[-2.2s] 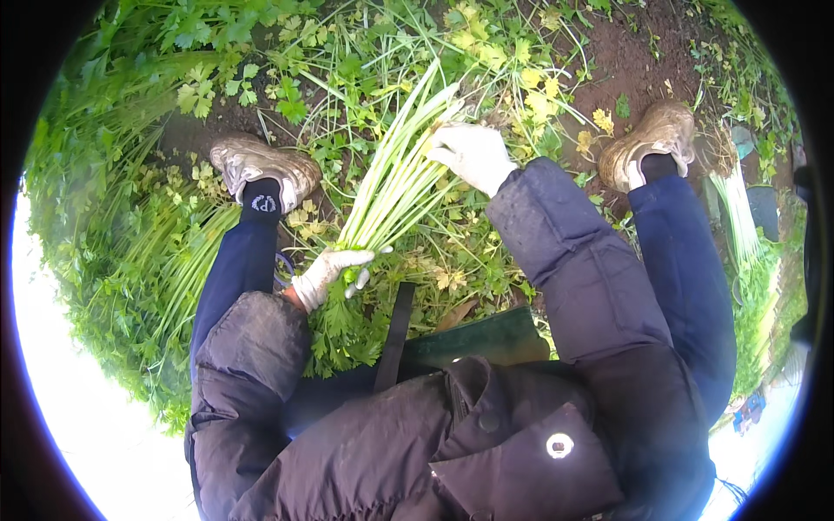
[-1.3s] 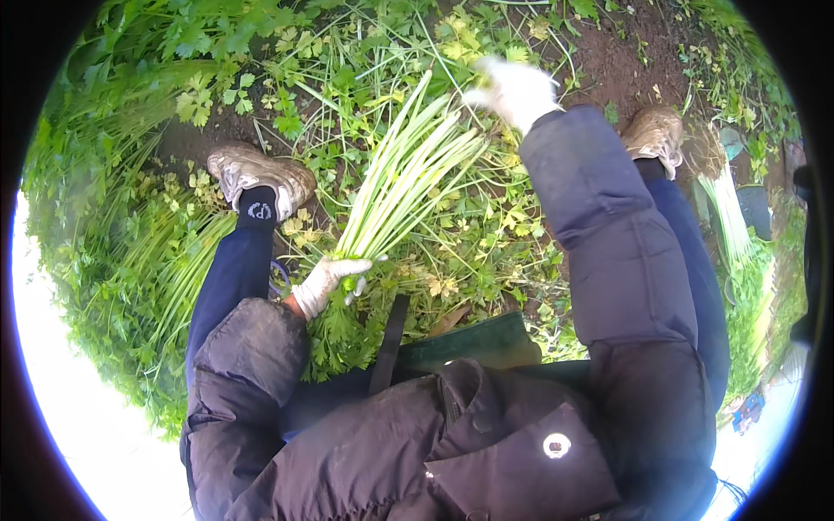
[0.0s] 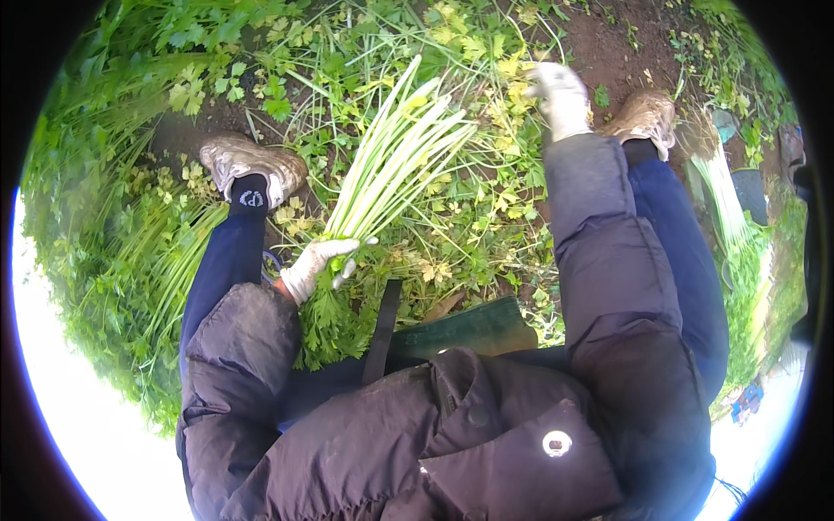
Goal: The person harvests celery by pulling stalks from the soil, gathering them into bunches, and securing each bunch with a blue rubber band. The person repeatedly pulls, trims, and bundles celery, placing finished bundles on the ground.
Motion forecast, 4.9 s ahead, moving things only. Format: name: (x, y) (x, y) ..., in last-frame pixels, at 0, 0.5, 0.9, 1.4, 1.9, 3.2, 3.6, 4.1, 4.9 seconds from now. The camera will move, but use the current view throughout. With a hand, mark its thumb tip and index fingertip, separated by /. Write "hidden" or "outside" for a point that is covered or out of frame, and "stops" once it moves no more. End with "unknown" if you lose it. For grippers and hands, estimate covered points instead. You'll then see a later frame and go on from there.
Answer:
celery bunch with roots: (369, 195) (368, 195) (369, 196) (371, 196) (374, 195) (467, 182) (417, 289) (373, 260) (404, 223)
left hand: (358, 240)/(372, 243) (358, 241)/(374, 244) (359, 240)/(373, 244) (360, 239)/(376, 244) (366, 243)/(377, 243) (437, 279)/(415, 182) (442, 319)/(455, 283) (410, 310)/(408, 291) (405, 221)/(357, 162)
right hand: (529, 71)/(527, 71) (529, 62)/(524, 70) (423, 162)/(438, 153) (465, 120)/(462, 122) (441, 102)/(457, 82) (469, 79)/(444, 33) (625, 111)/(393, 45) (592, 52)/outside (424, 187)/(425, 45)

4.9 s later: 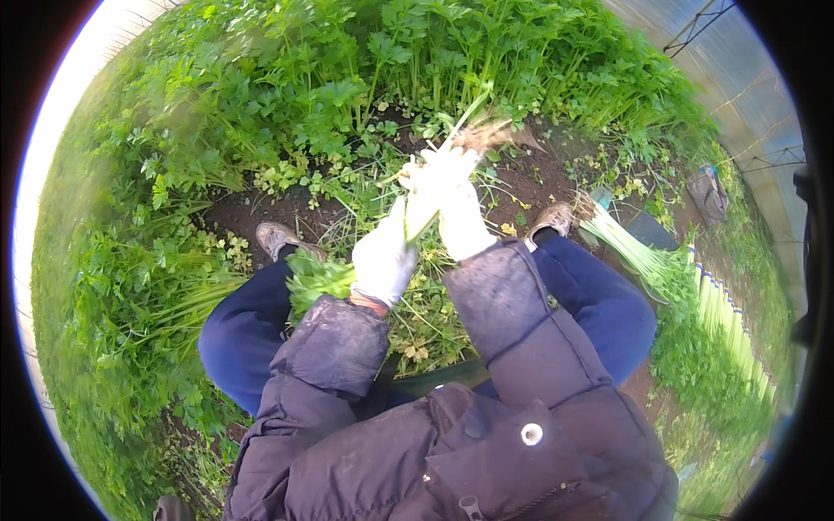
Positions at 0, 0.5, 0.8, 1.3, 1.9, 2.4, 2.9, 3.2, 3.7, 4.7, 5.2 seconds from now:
celery bunch with roots: (410, 221) (413, 252) (419, 259) (406, 254) (401, 263) (418, 270) (482, 243) (422, 224) (415, 255) (399, 254) (405, 264)
left hand: (408, 235)/(397, 195) (430, 271)/(429, 269) (431, 281)/(427, 276) (424, 266)/(427, 267) (401, 247)/(405, 239) (409, 248)/(415, 233) (351, 210)/(314, 175) (443, 232)/(417, 204) (430, 256)/(441, 252) (419, 257)/(429, 263) (412, 256)/(428, 250)
right hand: (424, 179)/(424, 155) (421, 171)/(420, 162) (418, 176)/(429, 155) (448, 204)/(445, 177) (384, 226)/(385, 206) (407, 211)/(399, 201) (489, 184)/(498, 177) (412, 177)/(429, 166) (401, 205)/(397, 193) (461, 155)/(466, 140) (410, 214)/(398, 204)

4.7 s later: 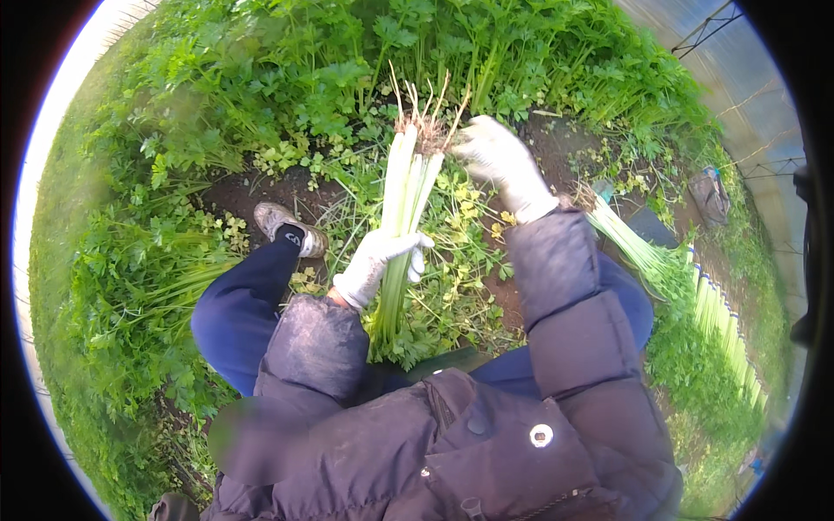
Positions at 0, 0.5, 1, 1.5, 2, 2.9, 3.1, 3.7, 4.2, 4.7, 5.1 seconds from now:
celery bunch with roots: (397, 234) (403, 245) (410, 246) (415, 251) (410, 249) (443, 247) (449, 245) (409, 245) (401, 240) (400, 237) (392, 238)
left hand: (417, 238)/(428, 245) (410, 236)/(427, 232) (412, 236)/(423, 238) (410, 231)/(411, 231) (399, 224)/(403, 222) (416, 284)/(423, 281) (361, 320)/(356, 305) (431, 262)/(434, 258) (421, 254)/(424, 250) (423, 259)/(431, 257) (415, 248)/(419, 248)
right hand: (464, 138)/(469, 124) (410, 193)/(398, 184) (395, 197)/(388, 187) (409, 190)/(400, 185) (423, 187)/(409, 184) (465, 174)/(445, 159) (519, 155)/(505, 143) (411, 174)/(410, 152) (413, 221)/(417, 211) (438, 186)/(434, 160) (411, 202)/(434, 186)

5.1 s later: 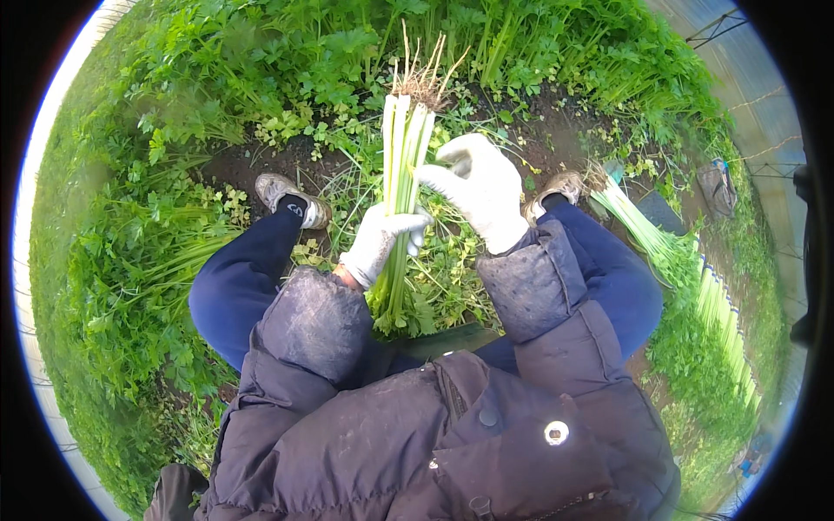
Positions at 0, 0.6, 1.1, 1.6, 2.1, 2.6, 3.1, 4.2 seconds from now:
celery bunch with roots: (400, 208) (403, 208) (405, 211) (413, 213) (394, 248) (387, 287) (267, 220) (674, 244)
left hand: (424, 219)/(427, 219) (429, 224)/(432, 226) (431, 227)/(431, 230) (437, 241)/(440, 227) (400, 181)/(415, 155) (392, 247)/(396, 208) (204, 102)/(211, 92) (525, 221)/(512, 206)
right hand: (422, 171)/(446, 155) (461, 131)/(479, 105) (519, 83)/(507, 89) (387, 179)/(389, 174) (368, 234)/(354, 229) (352, 277)/(343, 245) (394, 249)/(430, 152) (629, 216)/(640, 199)

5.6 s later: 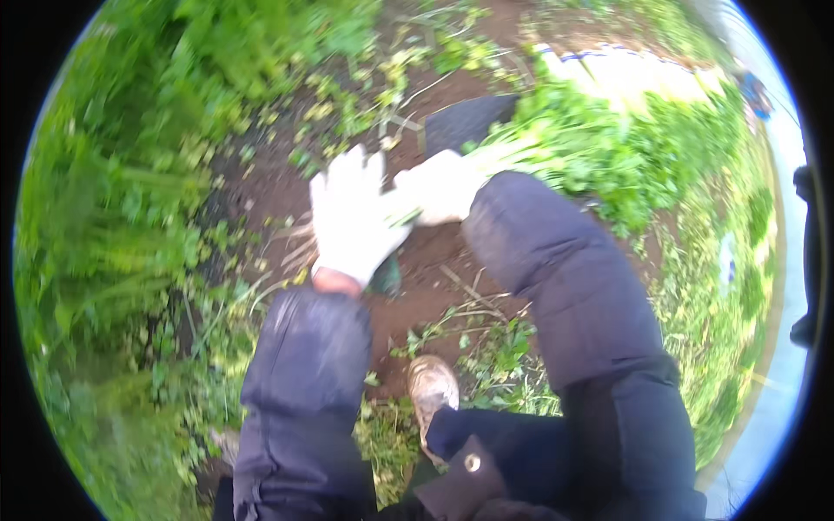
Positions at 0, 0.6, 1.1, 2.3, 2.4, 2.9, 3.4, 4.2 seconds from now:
celery bunch with roots: (489, 169) (479, 161) (472, 169) (390, 329) (386, 331) (408, 315) (395, 327) (405, 312)
celery bunch with roots: (489, 176) (486, 163) (470, 177) (346, 369) (344, 371) (381, 346) (365, 364) (377, 349)
left hand: (398, 210)/(378, 149) (383, 228)/(358, 211) (377, 270)/(393, 259) (259, 347)/(280, 314) (263, 349)/(285, 338) (258, 363)/(275, 343) (306, 386)/(302, 390) (333, 362)/(296, 318)
right hand: (413, 206)/(411, 190) (381, 218)/(381, 208) (380, 218)/(378, 202) (341, 353)/(316, 322) (345, 352)/(318, 323) (351, 344)/(333, 327) stops

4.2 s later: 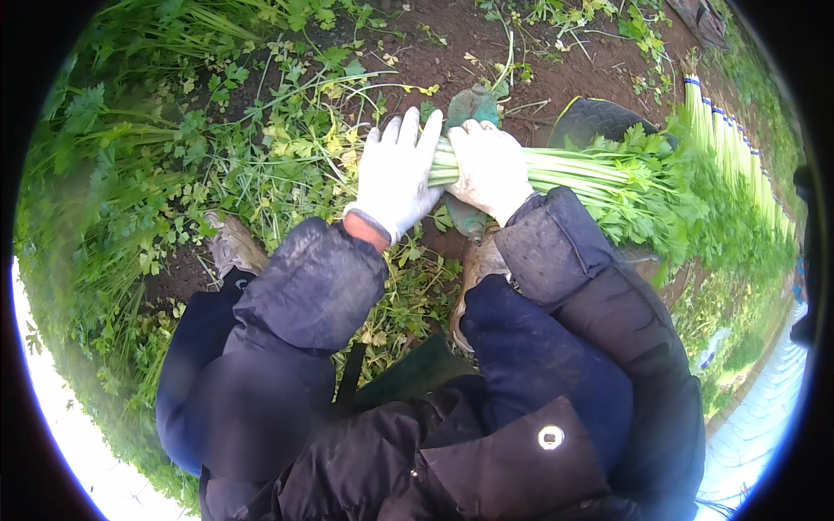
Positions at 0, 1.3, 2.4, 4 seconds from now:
celery bunch with roots: (541, 169) (554, 163) (537, 170) (604, 166)
celery bunch with roots: (541, 173) (554, 167) (537, 176) (604, 166)
left hand: (433, 179)/(435, 112) (439, 170)/(429, 141) (418, 169)/(444, 132) (218, 375)/(232, 376)
right hand: (455, 168)/(454, 141) (454, 178)/(444, 96) (444, 173)/(438, 150) (453, 157)/(447, 143)

